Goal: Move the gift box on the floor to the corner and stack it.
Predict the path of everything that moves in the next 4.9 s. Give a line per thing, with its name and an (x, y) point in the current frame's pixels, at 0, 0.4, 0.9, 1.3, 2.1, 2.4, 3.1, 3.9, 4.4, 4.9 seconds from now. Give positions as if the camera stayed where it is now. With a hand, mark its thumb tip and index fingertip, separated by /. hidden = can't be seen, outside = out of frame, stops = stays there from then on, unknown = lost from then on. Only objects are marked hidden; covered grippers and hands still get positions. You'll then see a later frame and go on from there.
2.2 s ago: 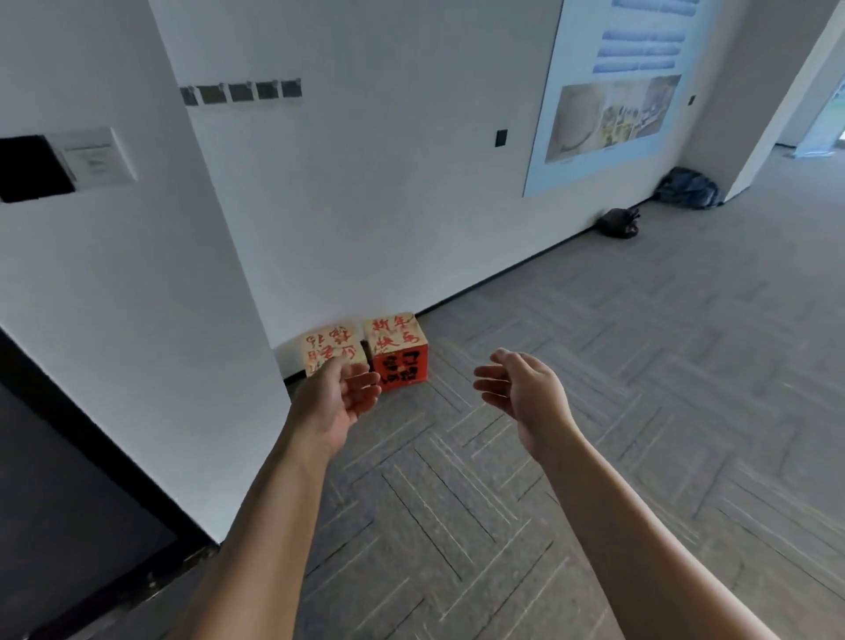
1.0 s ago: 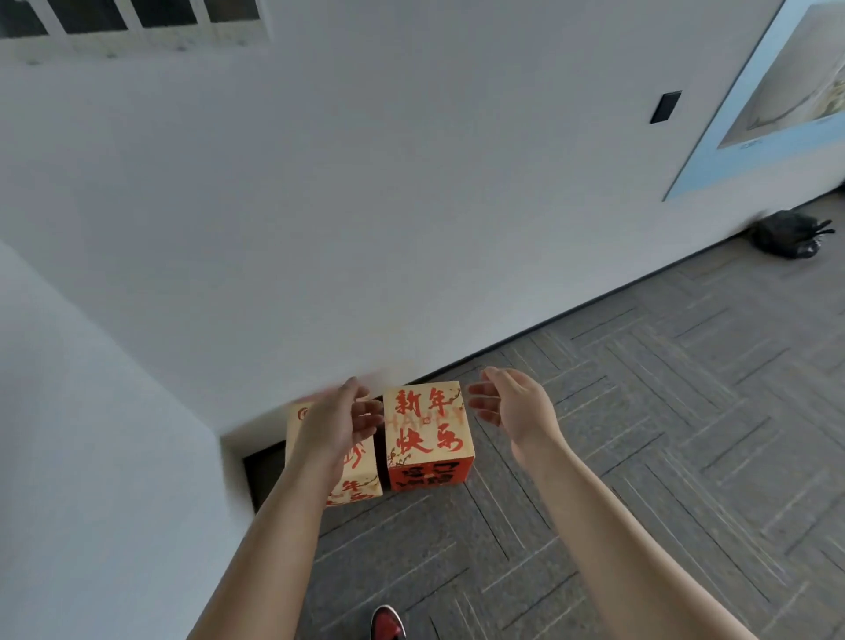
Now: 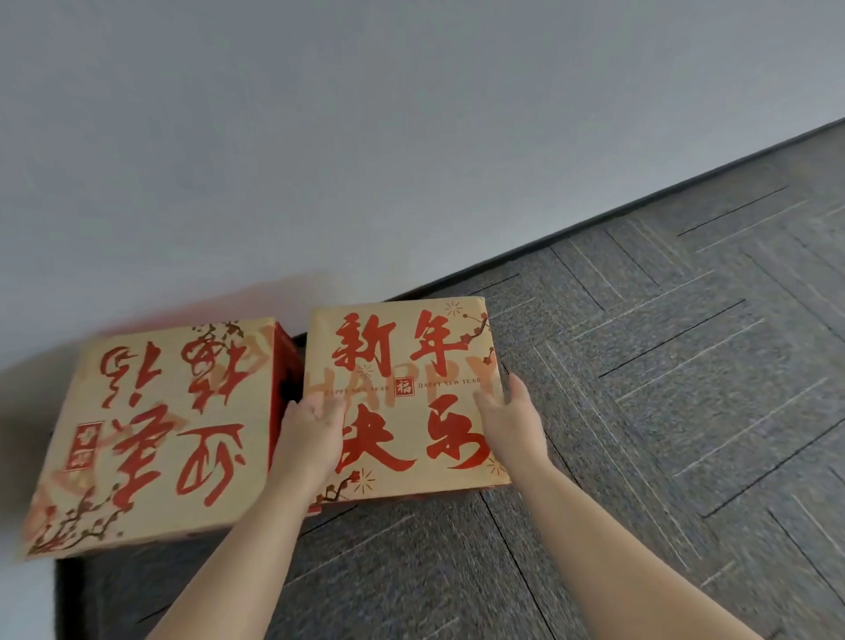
gift box with tan top and red front: (403, 396) (400, 394) (421, 206) hidden hidden hidden hidden hidden hidden hidden
left hand: (339, 386)/(341, 393) (324, 402)/(335, 388) unknown
right hand: (482, 385)/(509, 369) (474, 401)/(484, 389) unknown

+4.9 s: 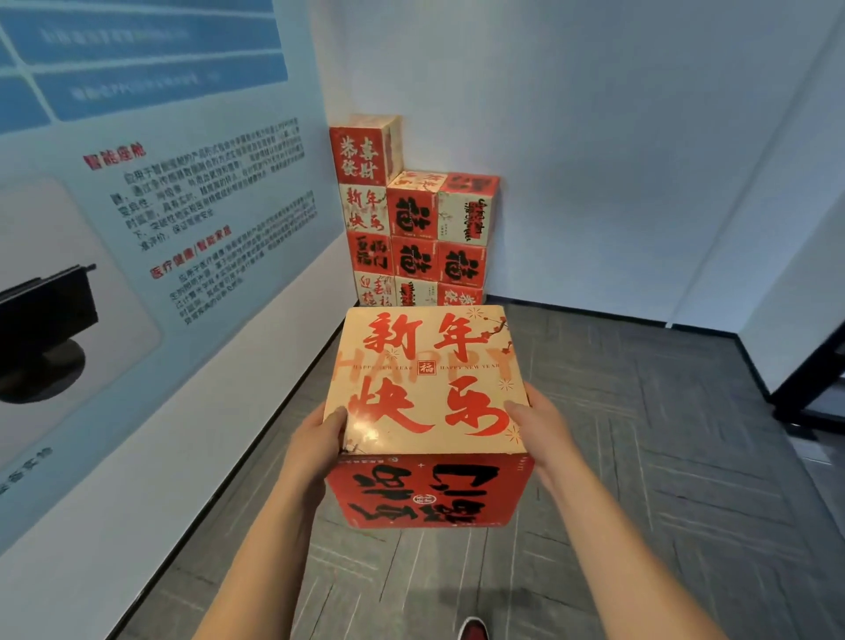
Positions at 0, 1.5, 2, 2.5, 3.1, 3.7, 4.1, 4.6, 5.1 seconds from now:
gift box with tan top and red front: (426, 413) (400, 179) (416, 141) (419, 125) (415, 139) (415, 141) (414, 141) (414, 142) (414, 135)
left hand: (344, 408)/(359, 403) (363, 160)/(364, 162) (382, 121)/(383, 126) (386, 109)/(387, 110) (384, 121)/(384, 122) (387, 122)/(387, 122) (386, 123)/(386, 122) (389, 124)/(388, 124) (409, 104)/(413, 106)
right hand: (507, 401)/(497, 384) (429, 161)/(428, 156) (442, 123)/(442, 122) (439, 112)/(445, 114) (435, 125)/(440, 128) (436, 127)/(440, 129) (435, 126)/(439, 129) (435, 127)/(440, 130) (440, 121)/(448, 127)

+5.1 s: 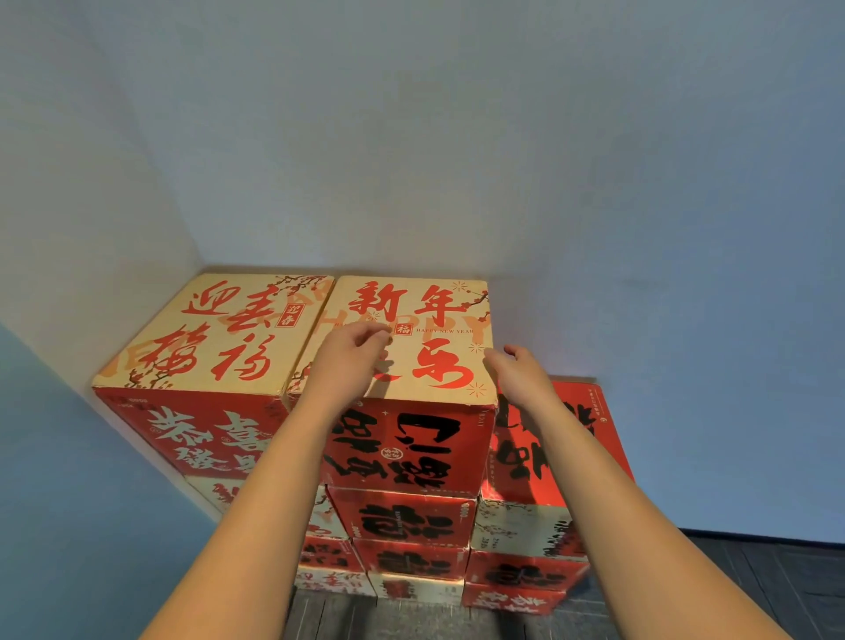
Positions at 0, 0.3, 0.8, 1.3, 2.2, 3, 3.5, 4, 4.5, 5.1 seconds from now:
left hand: (381, 327)/(393, 324) (453, 317)/(470, 323) (807, 566)/(840, 598) unknown
right hand: (489, 346)/(504, 343) (551, 341)/(545, 341) outside unknown

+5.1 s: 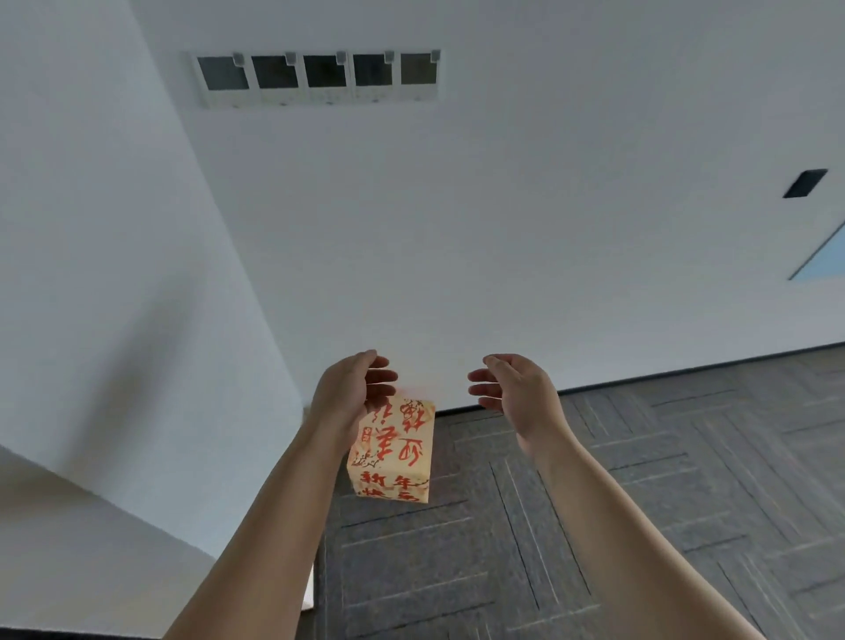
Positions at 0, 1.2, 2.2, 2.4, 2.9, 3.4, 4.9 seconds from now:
gift box with tan top and tan front: (392, 449) (397, 441) (376, 365) (365, 332) (384, 351) (327, 605) hidden
left hand: (371, 356)/(387, 368) (374, 433)/(381, 438) (315, 333)/(316, 338) (301, 299)/(298, 306) (354, 329)/(373, 343) outside unknown
right hand: (493, 361)/(481, 363) (432, 429)/(429, 434) (423, 319)/(421, 322) (420, 274)/(426, 275) (458, 271)/(447, 274) (420, 473)/(393, 453) unknown

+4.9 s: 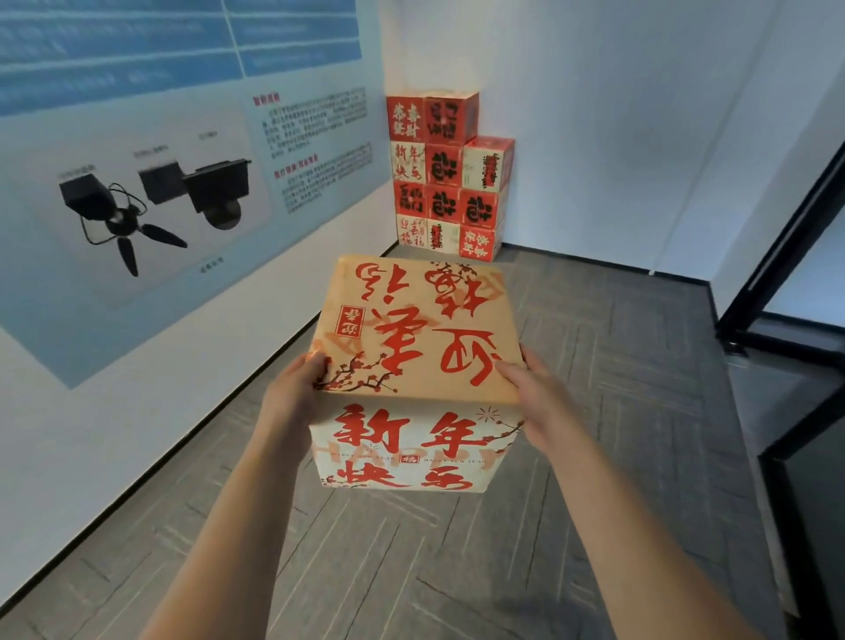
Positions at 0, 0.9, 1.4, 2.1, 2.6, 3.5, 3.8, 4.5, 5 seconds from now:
gift box with tan top and tan front: (415, 369) (396, 204) (398, 156) (416, 131) (457, 117) (487, 89) (488, 90) (488, 97) (488, 102)
left hand: (321, 351)/(338, 359) (352, 197)/(361, 202) (365, 151)/(372, 155) (392, 123)/(396, 128) (435, 110)/(439, 112) (468, 82)/(468, 84) (470, 81)/(469, 82) (469, 91)/(467, 91) (470, 95)/(467, 97)
right hand: (495, 359)/(496, 343) (437, 201)/(443, 198) (429, 152)/(433, 149) (441, 128)/(448, 129) (480, 114)/(483, 116) (509, 85)/(510, 86) (510, 86)/(512, 87) (508, 94)/(509, 95) (508, 98)/(510, 99)

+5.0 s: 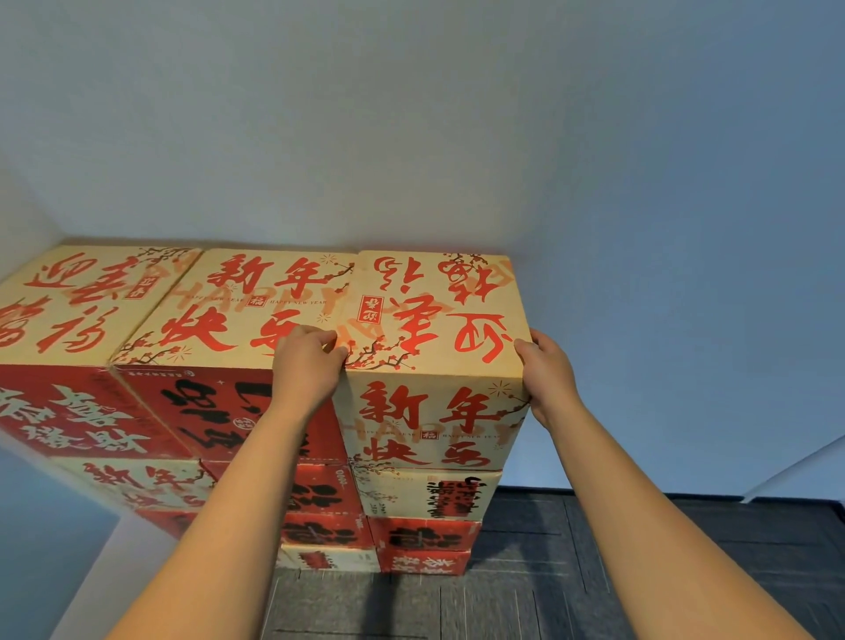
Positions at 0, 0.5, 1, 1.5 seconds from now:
left hand: (343, 343)/(329, 332) (402, 359)/(376, 329) (407, 367)/(375, 318) (406, 370)/(373, 320)
right hand: (519, 339)/(514, 331) (516, 339)/(517, 330) (547, 324)/(560, 320) (512, 327)/(512, 325)

